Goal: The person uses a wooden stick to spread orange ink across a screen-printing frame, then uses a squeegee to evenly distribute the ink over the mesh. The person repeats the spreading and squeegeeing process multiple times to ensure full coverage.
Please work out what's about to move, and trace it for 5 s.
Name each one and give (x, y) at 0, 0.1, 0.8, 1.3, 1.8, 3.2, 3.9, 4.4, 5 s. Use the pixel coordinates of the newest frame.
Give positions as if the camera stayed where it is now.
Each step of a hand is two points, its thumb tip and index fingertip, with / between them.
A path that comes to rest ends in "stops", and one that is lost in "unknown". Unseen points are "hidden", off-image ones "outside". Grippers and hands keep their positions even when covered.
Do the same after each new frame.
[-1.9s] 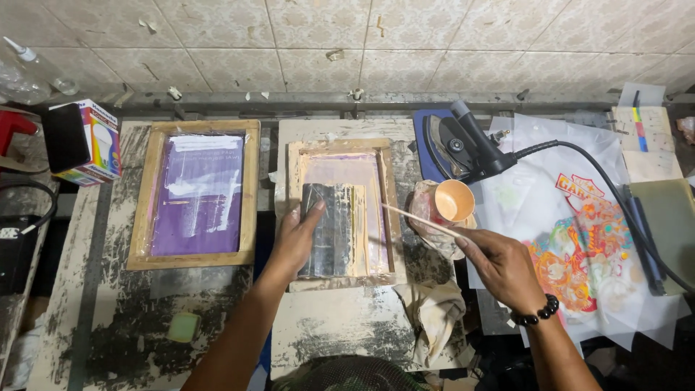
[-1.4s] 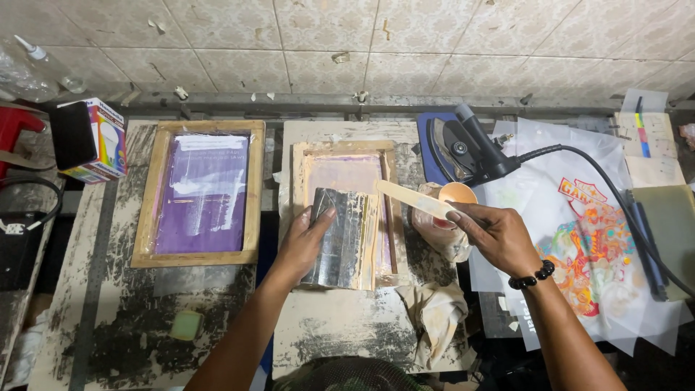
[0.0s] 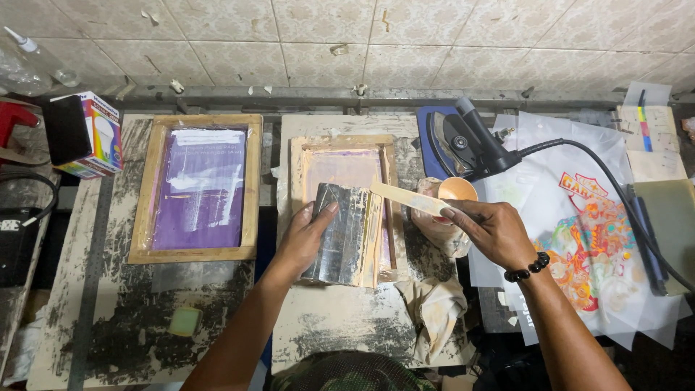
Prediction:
metal-handled squeegee: (345, 236) (345, 235) (335, 228) (328, 219) (318, 207) (284, 223) (284, 229) (293, 230) (308, 245)
flat wooden stick: (416, 201) (416, 203) (403, 227) (402, 245) (393, 271) (352, 236) (373, 197) (367, 219) (390, 210)
left hand: (336, 205)/(342, 208) (329, 208)/(334, 212) (315, 202)/(321, 211) (312, 191)/(306, 197) (301, 182)/(284, 196) (263, 206)/(269, 205) (266, 210)/(273, 211) (273, 212)/(276, 218) (314, 241)/(338, 237)
right hand: (450, 210)/(441, 200) (449, 214)/(440, 203) (440, 235)/(432, 222) (436, 253)/(426, 241) (430, 274)/(417, 266) (380, 267)/(367, 249) (373, 238)/(374, 217) (371, 274)/(369, 250) (418, 243)/(403, 237)

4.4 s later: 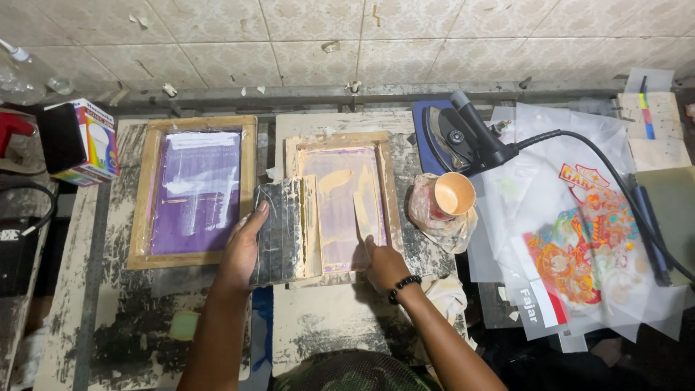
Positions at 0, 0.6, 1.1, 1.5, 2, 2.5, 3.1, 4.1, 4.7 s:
metal-handled squeegee: (286, 231) (303, 246) (281, 252) (260, 252) (267, 251) (262, 252) (284, 250) (374, 216) (345, 233)
flat wooden stick: (363, 217) (382, 207) (384, 214) (370, 220) (342, 222) (341, 222) (477, 207) (469, 214) (469, 214)
left hand: (263, 214)/(269, 220) (308, 241)/(332, 237) (277, 250)/(303, 240) (253, 256)/(276, 252) (265, 252)/(289, 239) (258, 249)/(283, 238) (271, 237)/(294, 240) (377, 258)/(393, 256) (289, 242)/(286, 235)
right hand: (369, 273)/(366, 248) (412, 241)/(397, 235) (403, 237)/(408, 254) (393, 241)/(385, 244) (367, 247)/(363, 242) (373, 245)/(368, 244) (505, 242)/(507, 235) (377, 237)/(384, 262) (346, 236)/(350, 221)

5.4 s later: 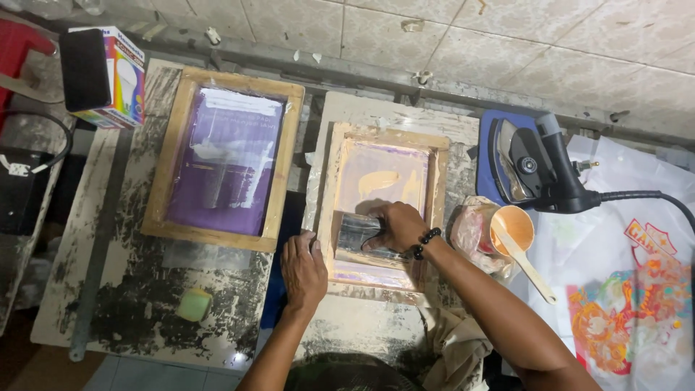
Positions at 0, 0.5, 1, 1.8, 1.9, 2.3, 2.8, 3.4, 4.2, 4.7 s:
metal-handled squeegee: (367, 239) (372, 195) (371, 173) (391, 180) (390, 181) (395, 177) (394, 182) (387, 185) (376, 182) (374, 207)
left hand: (314, 242)/(314, 234) (315, 242)/(315, 235) (314, 242)/(314, 235) (353, 247)/(347, 225) (373, 239)/(373, 213) (386, 210)/(389, 197) (397, 225)/(393, 197) (389, 217)/(386, 209) (360, 188)/(361, 184) (355, 217)/(359, 214)
right hand: (366, 248)/(368, 222) (369, 201)/(382, 183) (369, 174)/(392, 166) (387, 173)/(412, 173) (382, 174)/(425, 160) (386, 173)/(425, 161) (428, 163)/(433, 164) (406, 178)/(404, 177) (400, 189)/(401, 192) (399, 214)/(399, 216)

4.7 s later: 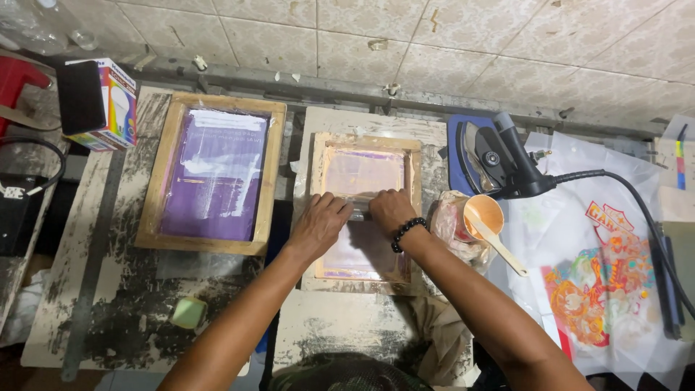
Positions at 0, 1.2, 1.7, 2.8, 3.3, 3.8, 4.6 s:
metal-handled squeegee: (359, 209) (365, 185) (359, 191) (361, 197) (366, 184) (362, 189) (363, 211)
left hand: (342, 217)/(346, 214) (342, 191)/(349, 189) (342, 201)/(345, 203) (339, 210)/(346, 209) (345, 190)/(353, 183) (343, 197)/(345, 198) (338, 220)/(348, 213)
right hand: (384, 213)/(384, 217) (384, 197)/(384, 196) (376, 203)/(374, 202) (376, 208)/(374, 210) (386, 184)/(388, 190) (379, 196)/(376, 198) (387, 213)/(387, 217)

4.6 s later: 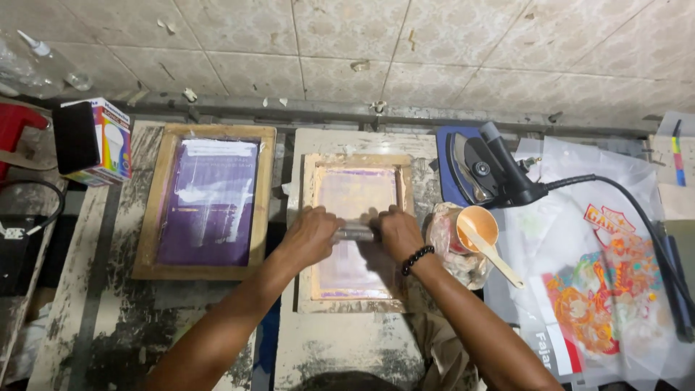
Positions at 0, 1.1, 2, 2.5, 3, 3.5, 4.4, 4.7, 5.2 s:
metal-handled squeegee: (355, 230) (355, 232) (354, 180) (357, 228) (360, 245) (410, 236) (462, 237) (460, 232) (459, 229)
left hand: (331, 241)/(340, 233) (334, 245)/(340, 238) (330, 188)/(338, 183) (334, 239)/(340, 230) (336, 253)/(346, 242) (310, 273)/(291, 261) (310, 288)/(295, 277) (312, 273)/(291, 261) (315, 268)/(295, 257)
right hand: (379, 230)/(380, 234) (375, 236)/(378, 233) (375, 187)/(376, 187) (381, 240)/(381, 232) (380, 252)/(377, 241) (428, 257)/(421, 231) (482, 263)/(472, 243) (479, 260)/(473, 242) (481, 254)/(474, 240)

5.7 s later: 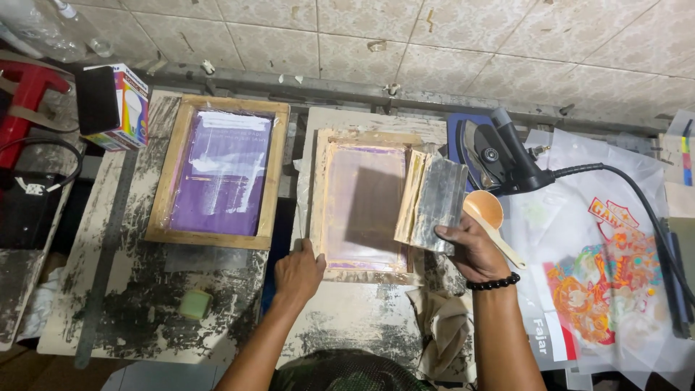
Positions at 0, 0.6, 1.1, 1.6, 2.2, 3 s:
metal-handled squeegee: (431, 202) (379, 165) (368, 181) (367, 167) (368, 178) (361, 215)
left hand: (322, 256)/(305, 243) (336, 231)/(320, 218) (335, 234)/(320, 218) (337, 231)/(321, 219) (333, 230)/(321, 219) (333, 227)/(321, 219)
right hand: (435, 228)/(434, 204) (391, 193)/(389, 170) (370, 187)/(368, 185) (379, 169)/(375, 173) (371, 185)/(366, 181) (377, 221)/(379, 220)

